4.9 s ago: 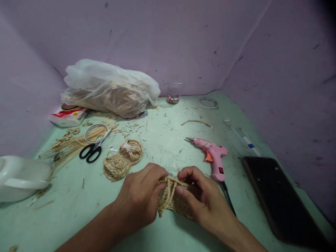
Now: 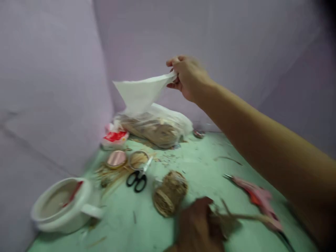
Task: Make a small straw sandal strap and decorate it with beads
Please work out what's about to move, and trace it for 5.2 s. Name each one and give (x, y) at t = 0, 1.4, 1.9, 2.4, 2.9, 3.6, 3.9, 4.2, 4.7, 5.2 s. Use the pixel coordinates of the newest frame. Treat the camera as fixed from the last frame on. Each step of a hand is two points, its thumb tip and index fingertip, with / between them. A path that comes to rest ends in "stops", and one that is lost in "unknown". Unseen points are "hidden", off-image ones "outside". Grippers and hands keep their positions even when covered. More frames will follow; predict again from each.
woven straw sandal with plain straps: (231, 220) (239, 232) (230, 237) (242, 235) (237, 238) (236, 239) (235, 241) stops
white tissue sheet: (143, 92) (305, 224) (248, 218) (254, 226) (249, 218) stops
left hand: (218, 222)/(216, 209) (209, 235)/(222, 226) (215, 235)/(226, 229) (211, 235)/(234, 242) outside/(228, 235) outside/(219, 227) outside/(219, 228) outside/(216, 228) outside/(221, 232) outside/(220, 232)
right hand: (174, 66)/(165, 68) outside/(321, 233) (269, 246)/(261, 245) (254, 239)/(249, 222) (256, 244)/(243, 237) (254, 247)/(245, 246) outside outside outside outside

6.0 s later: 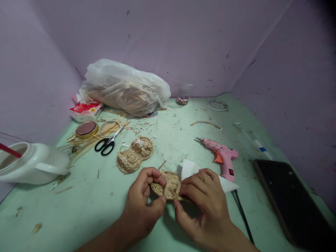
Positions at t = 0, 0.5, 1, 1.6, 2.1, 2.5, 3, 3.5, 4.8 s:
woven straw sandal with plain straps: (172, 187) (172, 186) (173, 184) (173, 184) (173, 184) (176, 181) (174, 170) (177, 178) (175, 179)
white tissue sheet: (193, 170) (191, 169) (192, 168) (192, 168) (192, 168) (199, 185) (210, 213) stops
left hand: (164, 197)/(158, 179) (162, 194)/(157, 177) (164, 193)/(157, 177) (165, 191)/(158, 177) (167, 190)/(159, 179) (159, 154)/(155, 157) (174, 171)/(167, 166) (170, 180)/(168, 172) (168, 178)/(164, 174)
right hand: (179, 198)/(178, 198) (182, 198)/(177, 197) (183, 197)/(180, 197) (181, 194)/(181, 197) (179, 196)/(181, 197) (187, 181)/(190, 188) (184, 176)/(181, 188) (203, 161)/(199, 162) (179, 157)/(180, 163)

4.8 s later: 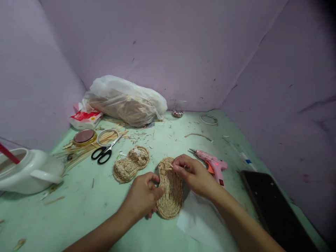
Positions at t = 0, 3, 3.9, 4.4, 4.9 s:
woven straw sandal with plain straps: (170, 188) hidden (168, 160) (172, 158) (166, 198)
black-handled scissors: (106, 150) (151, 181) (157, 185) (141, 168) (149, 174)
left hand: (163, 187)/(160, 184) (136, 192)/(152, 168) (142, 203)/(159, 184) (135, 174)/(142, 157) (158, 190)/(156, 174)

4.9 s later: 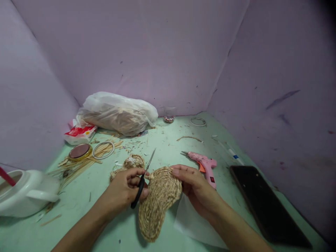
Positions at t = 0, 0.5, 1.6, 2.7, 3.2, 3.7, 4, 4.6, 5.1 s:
woven straw sandal with plain straps: (159, 200) (154, 177) (171, 192) (170, 199) (167, 202) (164, 189) (163, 182) (163, 210) (168, 192)
black-handled scissors: (142, 180) (137, 172) (134, 176) (143, 181) (143, 184) (126, 162) (137, 172) (148, 187) (140, 177)
left hand: (151, 194)/(150, 179) (147, 178)/(144, 167) (124, 179)/(139, 166) (128, 187)/(145, 172) (127, 194)/(147, 170) (130, 172)/(130, 159) (148, 178)/(142, 167) (155, 202)/(152, 179) (141, 187)/(145, 172)
right hand: (171, 171)/(169, 173) (168, 175)/(172, 168) (173, 187)/(167, 170) (172, 196)/(161, 180) (169, 198)/(161, 180) (169, 185)/(168, 175) (165, 183)/(170, 175) (174, 174)/(174, 163) (174, 174)/(176, 167)

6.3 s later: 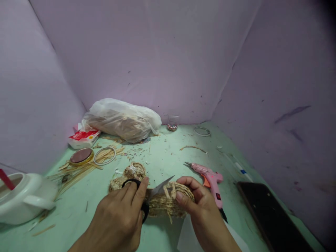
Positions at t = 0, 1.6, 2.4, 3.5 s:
woven straw sandal with plain straps: (165, 202) (152, 217) (187, 180) (192, 181)
black-handled scissors: (147, 194) (125, 172) (134, 195) (145, 230)
left hand: (136, 204)/(148, 179) (129, 190)/(135, 169) (142, 197)/(145, 185) (153, 245)/(164, 221)

